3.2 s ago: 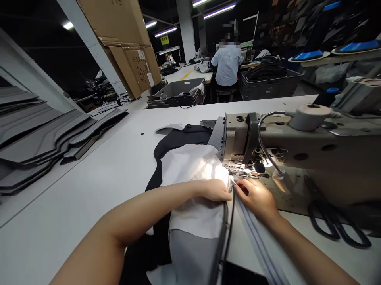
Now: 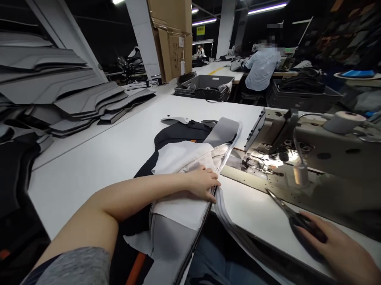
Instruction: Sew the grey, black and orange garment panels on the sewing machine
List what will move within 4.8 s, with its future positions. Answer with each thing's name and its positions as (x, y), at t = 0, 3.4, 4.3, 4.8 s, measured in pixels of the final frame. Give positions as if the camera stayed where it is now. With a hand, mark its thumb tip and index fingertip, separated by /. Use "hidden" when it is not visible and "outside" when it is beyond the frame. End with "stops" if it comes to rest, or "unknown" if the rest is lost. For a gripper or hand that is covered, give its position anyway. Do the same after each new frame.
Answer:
black and orange garment assembly with white lining: (179, 182) (167, 172) (159, 172) (170, 174)
left hand: (215, 200)/(219, 189) (164, 167)/(165, 156) (190, 186)/(193, 173) (205, 194)/(208, 176)
right hand: (300, 227)/(300, 214) (224, 177)/(220, 167) unknown

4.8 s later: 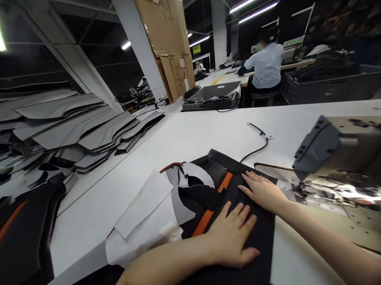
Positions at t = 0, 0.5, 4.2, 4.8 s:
curved grey fabric panel: hidden hidden (245, 228) (233, 223)
left hand: (261, 254)/(254, 216) (265, 233)/(258, 202) unknown
right hand: (239, 187)/(241, 176) (226, 176)/(226, 166) outside/(245, 277) outside/(230, 262)

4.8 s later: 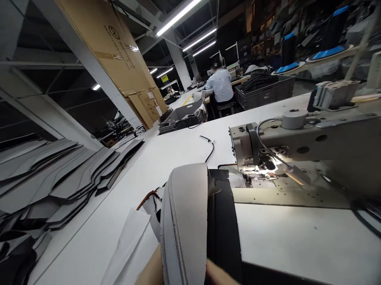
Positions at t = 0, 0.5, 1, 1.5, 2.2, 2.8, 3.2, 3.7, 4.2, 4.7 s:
black and orange garment assembly with white lining: (156, 226) (156, 226) (156, 226) (180, 203) (186, 201) (189, 200) (185, 202) (203, 196) (207, 192) (202, 192)
curved grey fabric panel: (186, 222) (193, 237) (202, 237) (214, 235) (212, 240) (215, 243) (222, 242) (234, 239) (238, 237) (232, 236)
right hand: (212, 278)/(189, 254) (205, 235)/(197, 235) (220, 256)/(218, 262) (224, 182)/(220, 178) (251, 260)/(237, 253) (257, 260)/(245, 258) (236, 268)/(225, 263) (265, 244)/(245, 242) (269, 254)/(247, 245) (266, 251)/(251, 250)

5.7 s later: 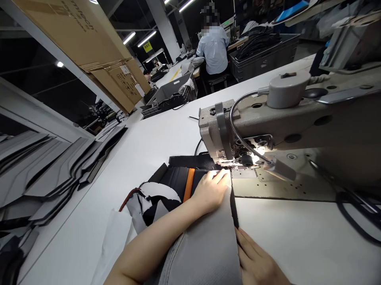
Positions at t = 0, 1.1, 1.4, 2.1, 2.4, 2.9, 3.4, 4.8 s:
black and orange garment assembly with white lining: (167, 202) (167, 201) (170, 199) (176, 192) (173, 188) (173, 183) stops
curved grey fabric panel: (207, 241) (210, 246) (212, 243) (218, 240) (215, 233) (215, 228) (214, 227) (217, 226)
left hand: (225, 187)/(229, 177) (224, 186)/(227, 180) (225, 183)/(227, 179) (231, 196)/(229, 179) (228, 186)/(229, 175) (224, 182)/(229, 174) (225, 182)/(229, 173) (225, 178)/(225, 180)
right hand: (243, 259)/(222, 250) (236, 274)/(220, 269) (240, 272)/(223, 264) (246, 264)/(221, 256) (236, 258)/(225, 258) (237, 201)/(236, 207) (238, 175)/(234, 179) (253, 188)/(247, 169)

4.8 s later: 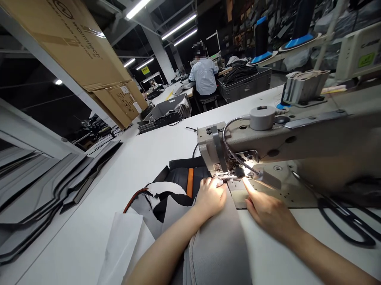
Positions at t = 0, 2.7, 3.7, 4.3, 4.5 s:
black and orange garment assembly with white lining: (173, 198) (174, 194) (174, 189) stops
curved grey fabric panel: (219, 241) hidden (209, 222) (215, 249) (216, 252)
right hand: (249, 198)/(243, 180) (277, 245)/(256, 229) (229, 239)/(224, 207) (231, 236)/(227, 212) (237, 250)/(234, 223)

